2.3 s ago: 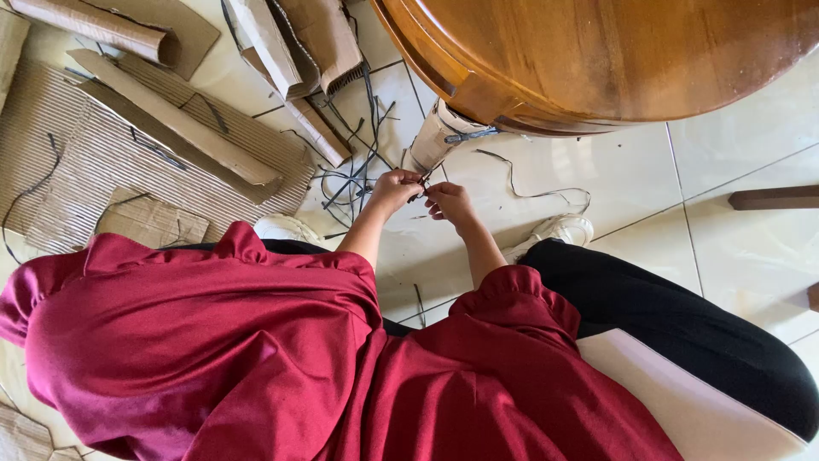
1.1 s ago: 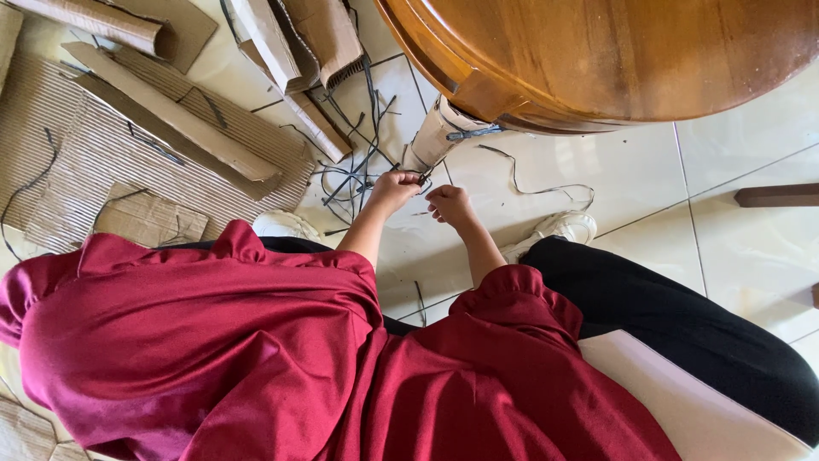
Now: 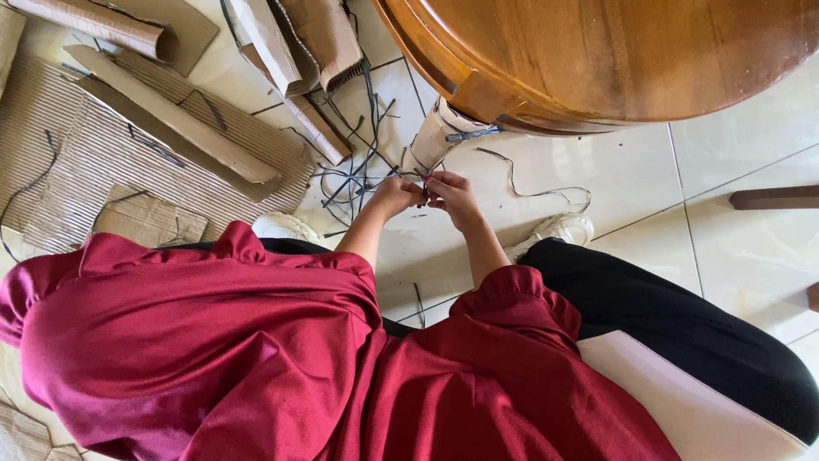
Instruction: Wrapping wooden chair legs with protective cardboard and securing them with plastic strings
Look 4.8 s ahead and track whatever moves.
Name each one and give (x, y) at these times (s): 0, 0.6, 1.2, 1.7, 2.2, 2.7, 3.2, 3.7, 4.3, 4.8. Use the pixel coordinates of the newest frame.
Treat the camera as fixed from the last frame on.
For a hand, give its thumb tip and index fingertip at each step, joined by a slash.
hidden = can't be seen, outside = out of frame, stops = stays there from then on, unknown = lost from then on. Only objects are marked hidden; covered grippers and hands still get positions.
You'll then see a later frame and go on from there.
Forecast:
left hand: (427, 200)/(424, 197) (426, 197)/(426, 185) (424, 180)/(425, 176) (425, 182)/(425, 176) (425, 184)/(424, 178) (425, 185)/(424, 179) (423, 186)/(422, 182) stops
right hand: (425, 179)/(426, 178) (423, 179)/(425, 180) (423, 181)/(426, 187) (428, 182)/(428, 197) (427, 183)/(428, 199) (425, 188)/(425, 203) (430, 200)/(427, 206) stops

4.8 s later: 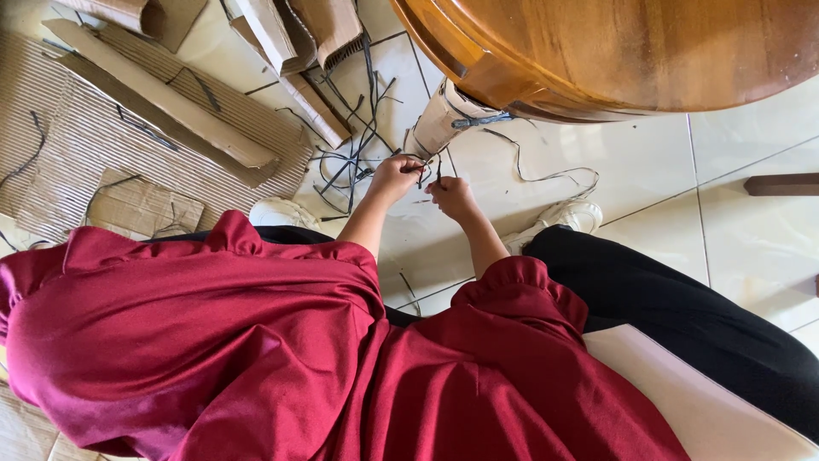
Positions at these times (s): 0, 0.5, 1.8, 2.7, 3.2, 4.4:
left hand: (421, 175)/(423, 169) (419, 177)/(421, 172) (421, 176)/(423, 171) (425, 176)/(425, 172) (413, 168)/(428, 160) (421, 151)/(428, 157)
right hand: (433, 187)/(429, 191) (435, 190)/(431, 193) (436, 192)/(432, 194) (436, 184)/(431, 188) (434, 171)/(438, 162) (450, 143)/(447, 150)

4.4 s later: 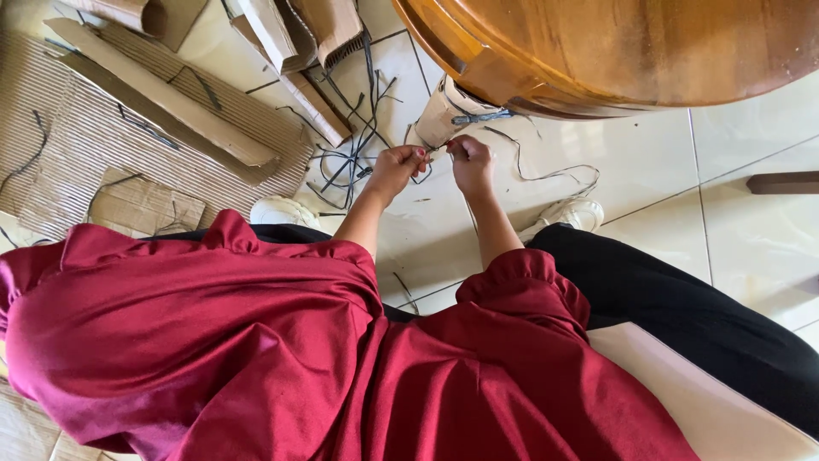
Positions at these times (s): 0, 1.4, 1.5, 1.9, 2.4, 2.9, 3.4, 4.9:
left hand: (422, 151)/(429, 158) (438, 155)/(432, 146) (439, 156)/(432, 148) (437, 157)/(428, 150) (431, 160)/(428, 148) (430, 155)/(428, 150) (428, 149)/(430, 149) (416, 160)/(415, 162)
right hand: (452, 144)/(449, 151) (441, 154)/(445, 147) (438, 154)/(444, 149) (438, 151)/(443, 145) (435, 152)/(444, 143) (434, 155)/(446, 152) (433, 149)/(436, 153) (448, 166)/(448, 171)

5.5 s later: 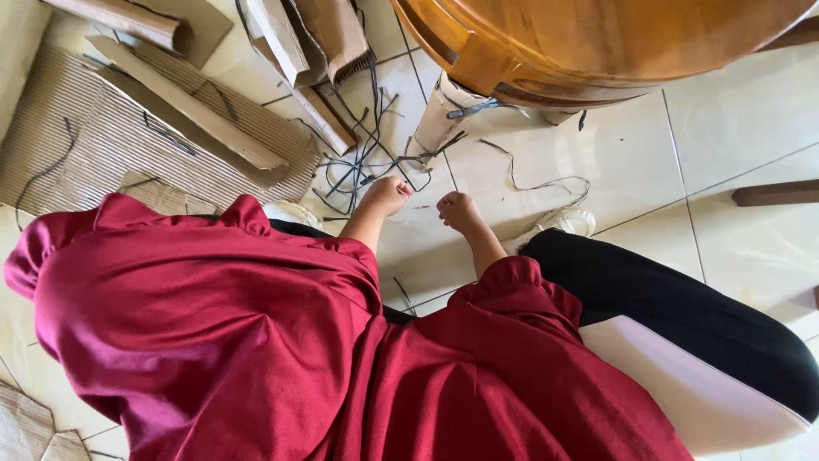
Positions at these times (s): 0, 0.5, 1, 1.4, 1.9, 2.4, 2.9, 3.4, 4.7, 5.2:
long dark plastic string: (375, 141) (375, 141) (375, 141) (383, 148) (408, 181) (418, 190) (425, 207) (432, 209) stops
left hand: (404, 197)/(409, 198) (404, 203)/(410, 204) (409, 207)/(412, 208) (410, 210)/(414, 210) (407, 210)/(411, 205) (415, 209)/(417, 196) (425, 199)/(427, 192) (415, 199)/(417, 200) (411, 191)/(413, 194) (409, 200)/(412, 200)
right hand: (440, 207)/(439, 207) (441, 209)/(440, 210) (411, 218)/(411, 204) (414, 234)/(411, 213) (442, 216)/(441, 212) (413, 208)/(412, 204) (429, 220)/(436, 220) (450, 219)/(455, 210) (438, 210)/(437, 209) (435, 215)/(433, 212)

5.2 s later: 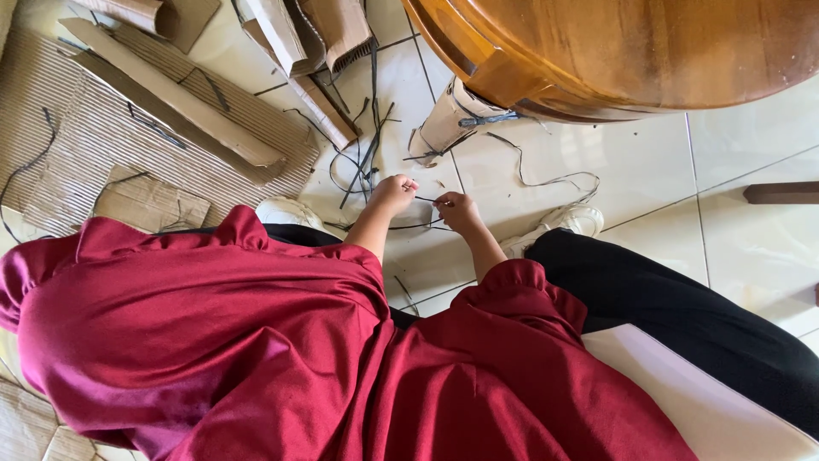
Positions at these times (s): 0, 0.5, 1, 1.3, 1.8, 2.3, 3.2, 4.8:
long dark plastic string: (436, 206) (438, 209) (443, 206) (443, 207) (444, 206) (443, 201) (483, 193) (444, 224)
left hand: (412, 191)/(415, 192) (411, 194)/(416, 195) (410, 194)/(418, 195) (410, 194)/(417, 195) (409, 195)/(417, 196) (409, 196)/(415, 196) (407, 186)/(412, 180) (418, 151)/(422, 153)
right hand: (438, 207)/(436, 204) (438, 210)/(437, 208) (439, 210)/(437, 209) (439, 210)/(437, 210) (440, 210)/(437, 211) (444, 197)/(437, 195) (519, 168)/(504, 169) (458, 176)/(462, 168)

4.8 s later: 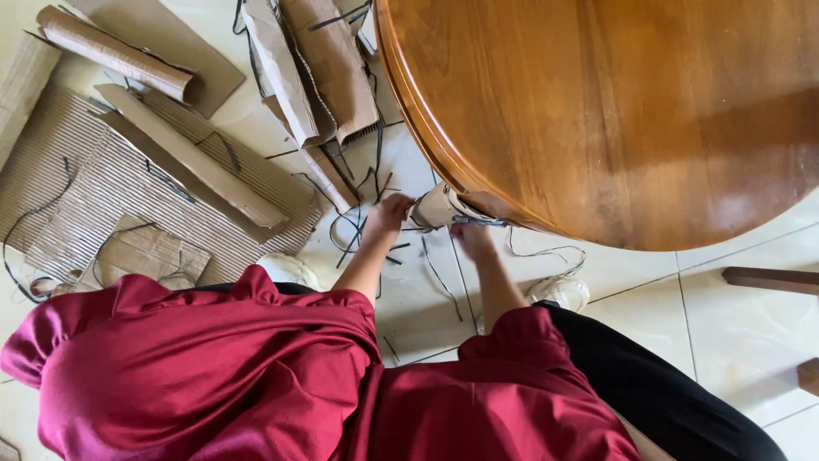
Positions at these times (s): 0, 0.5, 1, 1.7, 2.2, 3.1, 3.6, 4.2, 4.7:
long dark plastic string: (435, 266) (450, 279) (446, 269) (410, 266) (412, 270) (416, 265) (418, 264) (422, 265) (423, 269)
left hand: (411, 201)/(415, 203) (382, 232)/(385, 234) (403, 255)/(402, 249) (414, 257)/(416, 247) (406, 233)/(397, 223) (404, 256)/(407, 256) stops
right hand: (450, 222)/(454, 214) (448, 235)/(449, 235) (443, 267)/(445, 266) (413, 259)/(413, 256) (416, 263)/(416, 260) (422, 263)/(422, 260) (425, 264)/(426, 263) (425, 267)/(426, 264) (426, 272)/(428, 268)

